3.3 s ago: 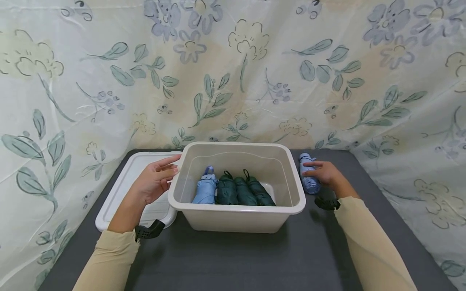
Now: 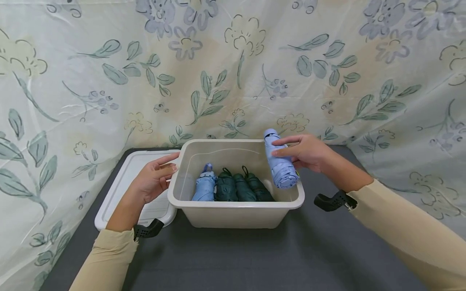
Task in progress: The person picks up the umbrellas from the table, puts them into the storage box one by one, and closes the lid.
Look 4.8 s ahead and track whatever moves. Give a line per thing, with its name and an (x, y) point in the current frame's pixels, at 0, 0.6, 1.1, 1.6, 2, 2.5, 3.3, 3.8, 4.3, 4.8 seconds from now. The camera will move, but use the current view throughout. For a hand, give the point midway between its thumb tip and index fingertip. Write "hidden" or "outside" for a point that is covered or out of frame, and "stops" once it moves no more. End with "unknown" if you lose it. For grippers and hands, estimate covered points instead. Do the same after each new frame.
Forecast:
lavender-blue folded umbrella: (280, 160) (273, 163) (269, 171) (267, 177) (268, 179) (267, 182) (258, 185) stops
left hand: (180, 160) (180, 160) (180, 160) (180, 161) (180, 162) (180, 162) (178, 161) (172, 167) (162, 175) (154, 178)
right hand: (274, 149) (266, 156) (261, 163) (258, 170) (260, 174) (260, 178) (270, 169) (277, 165) (287, 170) (298, 170)

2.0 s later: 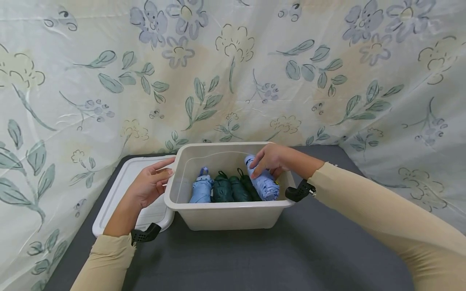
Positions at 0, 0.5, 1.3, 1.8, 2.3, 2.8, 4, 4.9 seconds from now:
lavender-blue folded umbrella: (261, 179) (261, 181) (252, 185) stops
left hand: (176, 165) (176, 165) (174, 164) (168, 171) (159, 179) (151, 182) (148, 181) (146, 183)
right hand: (253, 174) (254, 178) (262, 169) (269, 165) (279, 168) (289, 169) (284, 203) (286, 207)

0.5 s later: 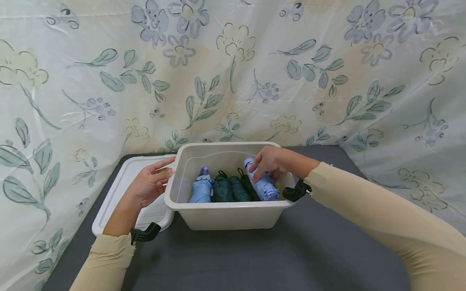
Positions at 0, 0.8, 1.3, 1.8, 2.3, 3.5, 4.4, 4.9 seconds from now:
lavender-blue folded umbrella: (261, 181) (253, 186) stops
left hand: (176, 164) (175, 163) (169, 170) (159, 178) (151, 181) (148, 180) stops
right hand: (254, 178) (263, 169) (270, 165) (279, 168) (290, 169) (285, 203) stops

